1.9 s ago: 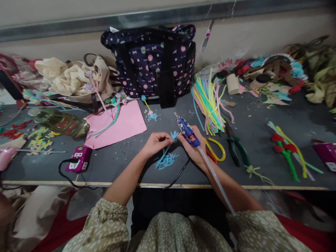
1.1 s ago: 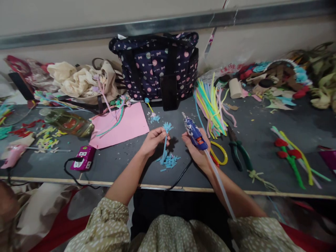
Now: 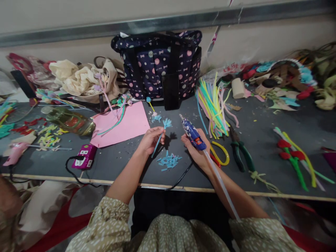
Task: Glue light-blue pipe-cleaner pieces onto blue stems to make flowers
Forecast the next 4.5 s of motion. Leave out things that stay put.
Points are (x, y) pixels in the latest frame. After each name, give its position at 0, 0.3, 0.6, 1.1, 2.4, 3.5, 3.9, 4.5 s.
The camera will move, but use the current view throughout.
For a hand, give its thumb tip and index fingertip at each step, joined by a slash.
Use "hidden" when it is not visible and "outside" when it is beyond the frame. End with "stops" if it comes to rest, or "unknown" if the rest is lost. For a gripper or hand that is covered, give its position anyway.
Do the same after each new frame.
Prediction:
blue hot glue gun: (192, 134) (193, 133) (193, 134) (192, 134) (193, 134) (187, 138) stops
light-blue pipe-cleaner flower on a blue stem: (160, 138) (164, 142) (167, 144) (169, 146) (169, 143) (162, 139) stops
left hand: (166, 129)/(164, 132) (171, 134)/(169, 138) (174, 137)/(173, 141) (175, 140)/(174, 143) (176, 139)/(174, 143) (168, 131)/(166, 133) stops
right hand: (183, 139)/(187, 137) (183, 138)/(188, 135) (184, 138)/(188, 136) (184, 138)/(189, 137) (184, 139)/(188, 136) (179, 144)/(183, 142) stops

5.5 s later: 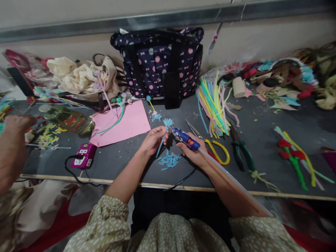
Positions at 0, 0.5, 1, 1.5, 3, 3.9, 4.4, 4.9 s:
blue hot glue gun: (185, 138) (185, 139) (185, 139) (184, 138) (195, 133) (194, 132) (194, 132) (198, 132)
light-blue pipe-cleaner flower on a blue stem: (163, 138) (163, 138) (163, 138) (163, 138) (171, 140) (171, 140) (171, 142) (166, 133)
left hand: (168, 129)/(167, 133) (168, 129)/(167, 133) (168, 129)/(167, 133) (168, 129)/(167, 133) (177, 138)/(175, 141) (177, 138)/(174, 141) (177, 139)/(175, 142) (170, 133)/(168, 135)
right hand: (177, 145)/(184, 144) (176, 145)/(183, 144) (177, 145)/(183, 143) (177, 144)/(182, 143) (186, 137)/(190, 136) stops

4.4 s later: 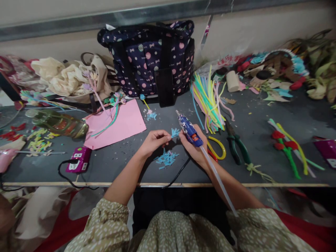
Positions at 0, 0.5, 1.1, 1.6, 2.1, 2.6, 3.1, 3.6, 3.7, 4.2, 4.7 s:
blue hot glue gun: (189, 130) (192, 129) (195, 130) (194, 130) (193, 129) (190, 129) (188, 127) (185, 130) (184, 131) (184, 132) (184, 136)
light-blue pipe-cleaner flower on a blue stem: (166, 141) (161, 132) (163, 136) (166, 137) (153, 131) (152, 131) (149, 131) (152, 134) (151, 134) (154, 136) (161, 140)
left hand: (172, 138)/(171, 140) (165, 132)/(164, 134) (166, 136)/(167, 136) (169, 138)/(170, 138) (156, 123)/(156, 123) (151, 122)/(150, 122) (150, 122)/(150, 121) (153, 123)/(153, 124) (151, 123)/(153, 124) (156, 126)/(156, 126) (159, 127)/(161, 127)
right hand: (181, 135)/(183, 133) (183, 134)/(185, 131) (183, 134)/(186, 132) (184, 134)/(187, 134) (183, 134)/(186, 133) (180, 135)/(184, 133) (180, 134)/(183, 132) (177, 137)/(180, 135) (177, 138)/(180, 135) (177, 140)/(179, 137) (176, 143)/(179, 141)

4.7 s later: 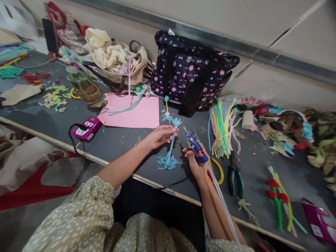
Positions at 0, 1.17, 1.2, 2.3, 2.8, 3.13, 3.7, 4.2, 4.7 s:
blue hot glue gun: (195, 147) (193, 147) (193, 147) (192, 149) (191, 150) (190, 149) (190, 148) (183, 147) (170, 151)
light-blue pipe-cleaner flower on a blue stem: (173, 141) (175, 144) (175, 144) (175, 144) (175, 145) (174, 144) (173, 141) (160, 129) (155, 125)
left hand: (177, 130)/(177, 131) (180, 133)/(177, 135) (180, 133)/(177, 135) (180, 133)/(178, 135) (180, 133)/(177, 135) (179, 133)/(176, 135) (179, 133)/(175, 134) (165, 118)/(165, 119) (158, 114)/(158, 114)
right hand: (187, 150)/(188, 149) (184, 151)/(186, 151) (184, 151)/(186, 151) (182, 152)/(188, 154) (181, 153)/(188, 155) (181, 152)/(187, 155) (181, 152)/(187, 154) (179, 151)/(179, 150) (173, 154)/(172, 154)

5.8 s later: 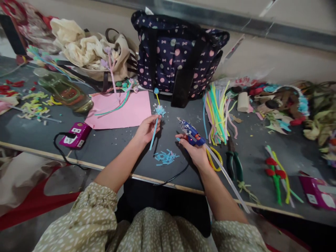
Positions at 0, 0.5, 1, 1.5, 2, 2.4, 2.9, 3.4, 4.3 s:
blue hot glue gun: (191, 132) (194, 132) (202, 129) (183, 131) (173, 134) (179, 131) (177, 131) (201, 130) (193, 135)
light-blue pipe-cleaner flower on a blue stem: (156, 127) (161, 132) (165, 139) (157, 129) (157, 129) (158, 130) (158, 130) (158, 137) (161, 142)
short light-blue pipe-cleaner piece: (178, 140) (179, 138) (179, 136) (170, 136) (170, 136) (170, 136) (175, 134) (183, 131) hidden
left hand: (159, 116)/(160, 118) (165, 120)/(165, 122) (173, 128)/(171, 131) (162, 117)/(161, 120) (160, 117)/(160, 119) (162, 118)/(161, 120) (161, 118)/(161, 121) (170, 129)/(167, 133) (176, 137)/(171, 141)
right hand: (180, 139)/(181, 136) (184, 138)/(185, 138) (190, 135)/(193, 136) (177, 139)/(181, 135) (175, 140)/(176, 137) (176, 140)/(179, 136) (176, 140)/(177, 136) (188, 133)/(190, 132) (187, 138)/(189, 135)

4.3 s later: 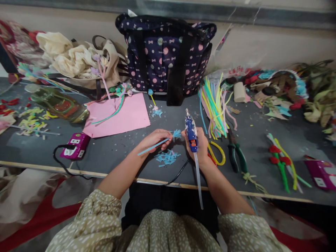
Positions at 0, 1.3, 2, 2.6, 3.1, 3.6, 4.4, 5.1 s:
blue hot glue gun: (191, 132) (194, 134) (194, 133) (186, 137) stops
light-blue pipe-cleaner flower on a blue stem: (160, 143) (160, 145) (161, 137) (162, 137) (164, 136) stops
left hand: (174, 137)/(170, 141) (173, 136)/(170, 140) (167, 125)/(165, 128) stops
right hand: (186, 136)/(187, 133) (185, 136)/(188, 132) (187, 141)/(185, 137) (177, 145)/(182, 144) (178, 143)/(182, 143) (175, 144)/(182, 143) stops

